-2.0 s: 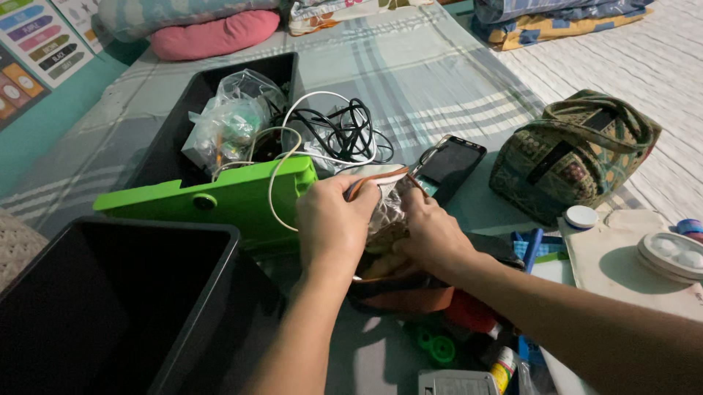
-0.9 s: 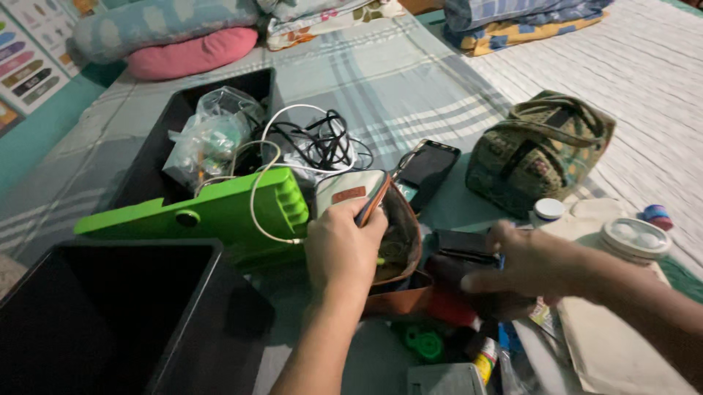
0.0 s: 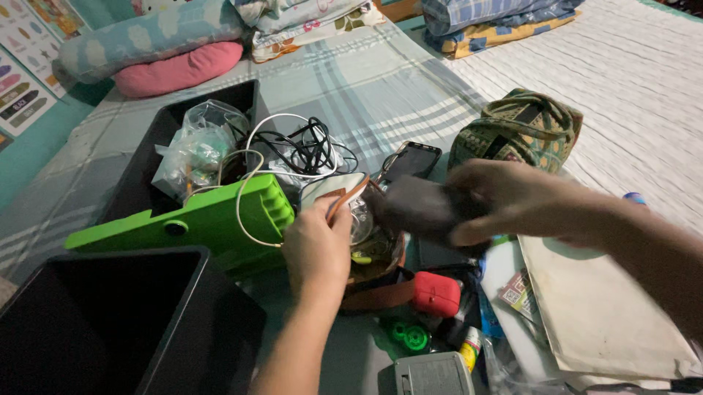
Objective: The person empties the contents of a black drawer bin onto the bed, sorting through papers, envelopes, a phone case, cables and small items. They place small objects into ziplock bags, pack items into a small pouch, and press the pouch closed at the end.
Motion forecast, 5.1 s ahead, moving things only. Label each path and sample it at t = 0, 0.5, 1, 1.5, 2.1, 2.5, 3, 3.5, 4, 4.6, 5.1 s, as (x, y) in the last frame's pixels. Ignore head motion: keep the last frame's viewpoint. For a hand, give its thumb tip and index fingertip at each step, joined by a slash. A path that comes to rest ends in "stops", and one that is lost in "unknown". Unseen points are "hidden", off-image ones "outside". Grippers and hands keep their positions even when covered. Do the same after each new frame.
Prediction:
cream and navy zip pouch with brown trim: (362, 236) (342, 232) (340, 228) (348, 218) (363, 223) (369, 245) (348, 254) (345, 272) (334, 277) (339, 268) (358, 262)
dark brown soft case: (428, 211) (364, 239) (356, 245) (351, 257) (373, 248) (373, 248) (373, 248) (373, 248) hidden hidden hidden
flat black wallet: (445, 255) (445, 255) (445, 255) (445, 255) (439, 240) (455, 241) (450, 188) (379, 212) (350, 249) (347, 270) (361, 257)
gray plastic device: (433, 376) (433, 376) (433, 376) (433, 376) (433, 376) (433, 376) (433, 376) (433, 376) (433, 376) (433, 376) (444, 388)
left hand: (343, 202)/(340, 198) (329, 192)/(323, 186) (329, 187)/(325, 183) (334, 184)/(330, 180) (356, 200)/(344, 191) (364, 221)/(350, 212) (356, 250)/(330, 228) (322, 192)/(315, 220) (315, 201)/(313, 224) (325, 204)/(317, 220) (349, 213)/(341, 221)
right hand: (457, 243)/(448, 195) (394, 254)/(354, 208) (373, 252)/(345, 228) (359, 255)/(351, 246) (448, 239)/(425, 218) (465, 281)/(446, 252) (484, 189)/(484, 192) (409, 215)/(406, 202) (361, 255)/(357, 237) (352, 280)/(331, 262) outside/(399, 391)

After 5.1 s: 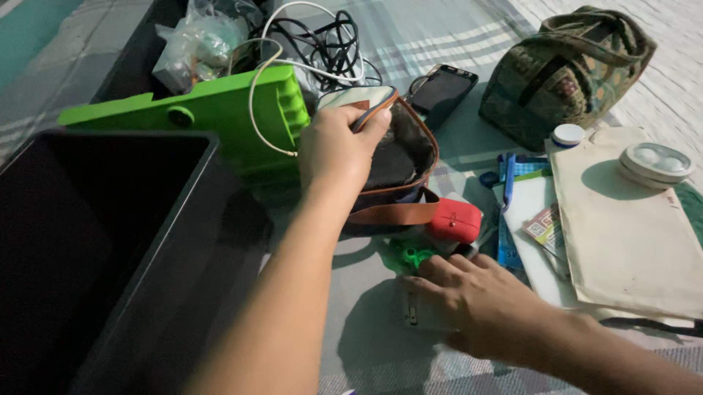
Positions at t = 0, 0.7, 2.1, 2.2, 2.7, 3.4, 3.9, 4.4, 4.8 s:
gray plastic device: (431, 305) (436, 111) (397, 142) stops
left hand: (388, 109)/(376, 121) (377, 84)/(362, 112) (399, 84)/(383, 99) (401, 89)/(385, 98) (409, 97)/(391, 108) (414, 108)/(397, 119) (400, 90)/(382, 102) stops
right hand: (447, 344)/(403, 278) (459, 96)/(442, 97) (389, 146)/(379, 125) (424, 129)/(420, 116) (503, 229)/(486, 223) (503, 240)/(490, 224) (476, 114)/(462, 124) (412, 112)/(416, 115) (404, 129)/(413, 126)

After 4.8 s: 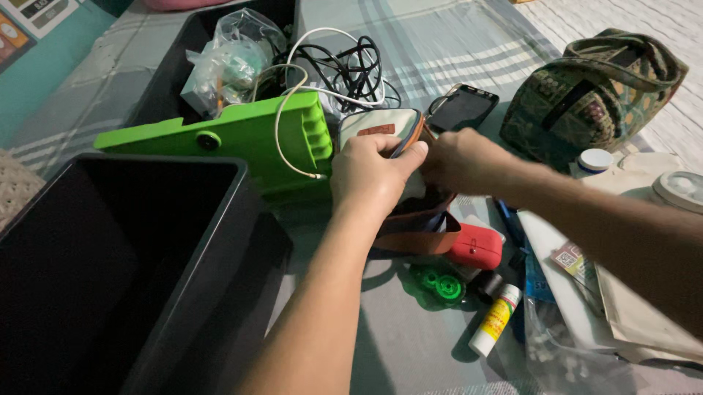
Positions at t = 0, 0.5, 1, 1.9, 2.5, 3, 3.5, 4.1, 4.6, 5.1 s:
cream and navy zip pouch with brown trim: (404, 183) (413, 179) (419, 180) (424, 183) (416, 175) (442, 185) stops
red earbud case: (475, 246) (474, 247) (498, 185) (506, 193) stops
round white case with clear lid: (681, 193) (681, 193) (681, 193) (681, 193) (681, 193) (681, 193) (688, 216) outside outside outside
stack of cream envelopes: (648, 274) (648, 274) (648, 274) (648, 274) (648, 274) (648, 274) (702, 280) (557, 224) (549, 213) (544, 212)
left hand: (426, 144)/(407, 148) (431, 147)/(412, 151) (441, 152)/(421, 155) (421, 132)/(408, 142) (468, 214)/(437, 192) (532, 196)/(524, 169) (689, 258)/(661, 259) (558, 196)/(555, 187) (542, 189)/(541, 181) (550, 177)/(538, 174)
right hand: (425, 171)/(434, 166) (479, 272)/(465, 217) (508, 203)/(513, 174) (456, 255)/(438, 221) (474, 285)/(444, 263) outside outside outside (641, 374)/(653, 284) (671, 354)/(637, 306)

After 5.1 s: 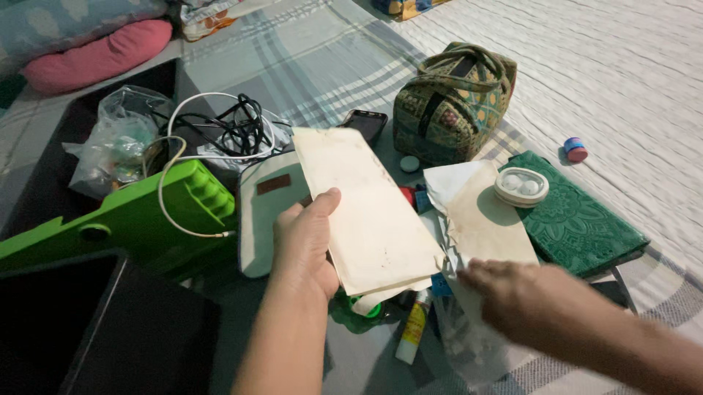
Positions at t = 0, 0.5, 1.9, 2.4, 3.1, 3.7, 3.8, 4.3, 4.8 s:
stack of cream envelopes: (368, 214) (361, 214) (337, 289) (207, 226) (195, 185) (229, 203) (228, 225) stops
white Just Debit envelope: (480, 230) (532, 140) (389, 223) (321, 242) (279, 228) (289, 234) (292, 241) stops
pink and yellow printed card: (428, 244) (428, 244) (428, 244) (450, 253) (479, 265) (453, 267) (432, 270) (434, 247) (368, 228)
plain white paper packet: (417, 231) (417, 231) (417, 231) (417, 231) (417, 231) (417, 231) (417, 231) (417, 231) (449, 239)
left hand: (336, 190)/(342, 187) (329, 201)/(333, 187) (300, 181)/(359, 165) (304, 212)/(320, 203) (270, 220)/(224, 202) (269, 229)/(249, 211) (278, 220)/(261, 198) (421, 224)/(415, 244) (356, 215)/(366, 219)
right hand: (480, 303)/(455, 271) (615, 111)/(613, 78) (458, 231)/(451, 224) (381, 283)/(378, 224) (483, 260)/(491, 225) (448, 264)/(461, 227) (441, 281)/(447, 217) (441, 259)/(440, 259) (460, 282)/(462, 243)

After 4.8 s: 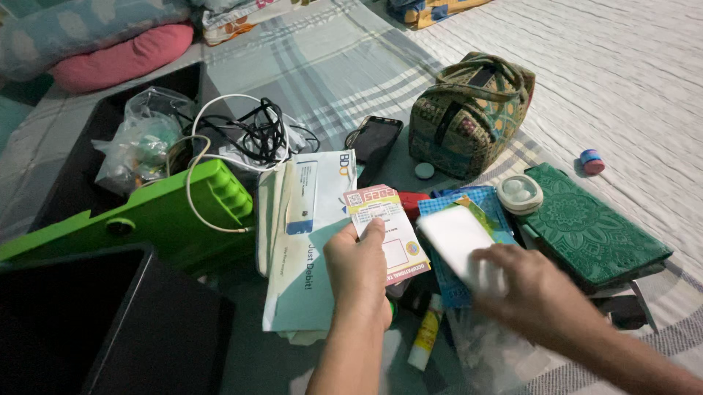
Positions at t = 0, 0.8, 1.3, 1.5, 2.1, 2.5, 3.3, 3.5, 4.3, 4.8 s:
pink and yellow printed card: (387, 233) (401, 213) hidden hidden hidden hidden hidden hidden hidden hidden
plain white paper packet: (464, 247) (474, 241) (496, 274) (500, 260) (471, 262) (354, 239) (307, 214) (310, 215) (302, 207) hidden
left hand: (377, 219)/(386, 224) (434, 213)/(436, 208) (454, 227)/(450, 236) (423, 229)/(387, 211) (322, 231)/(316, 232) (303, 228)/(297, 232) (297, 219)/(291, 222) (301, 214)/(294, 218) (308, 226)/(300, 232) (336, 230)/(324, 235)
right hand: (476, 289)/(478, 251) (500, 241)/(497, 247) (491, 245)/(479, 244) (495, 238)/(486, 232) (480, 240)/(477, 237) (376, 213)/(375, 206) (336, 216)/(341, 191) (337, 216)/(341, 193) (327, 228)/(329, 217) (350, 218)/(350, 205)

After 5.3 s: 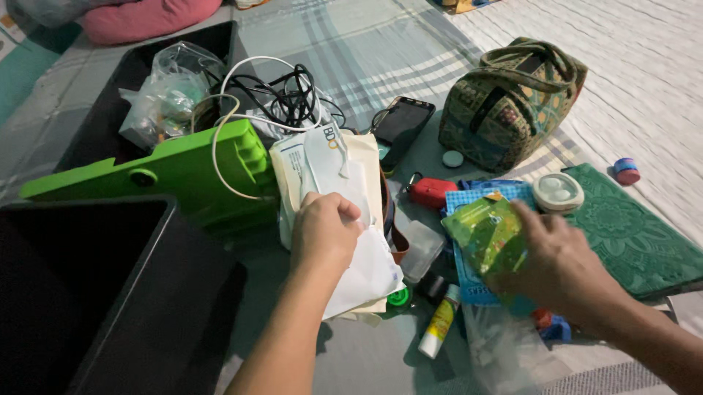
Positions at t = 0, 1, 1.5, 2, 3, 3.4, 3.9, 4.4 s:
white Just Debit envelope: (338, 219) (326, 219) (325, 233) stops
green and blue map booklet: (492, 239) (352, 181) (230, 186) (125, 215) (387, 265) (497, 272) outside outside
blue pack of flossers: (483, 236) (368, 192) (263, 208) (233, 177) (392, 196) (467, 208) (501, 238) (501, 238)
clear bag of cotton swabs: (507, 346) (507, 346) (507, 346) (484, 278) hidden hidden hidden hidden
green embossed wallet case: (637, 233) (637, 233) (637, 233) (637, 233) (582, 232) (615, 213) (564, 166) (494, 167)
left hand: (360, 226)/(352, 217) (293, 185)/(299, 208) (258, 199)/(271, 188) (268, 215)/(267, 231) (399, 235)/(384, 222) (454, 252)/(431, 223) (650, 173)/(611, 180) (598, 137)/(561, 109)
right hand: (498, 288)/(521, 207) (441, 191)/(428, 185) (364, 193)/(368, 184) (392, 254)/(417, 242) (547, 274)/(618, 204) (677, 268)/(679, 177) (693, 232)/(667, 194) (653, 174)/(565, 198)

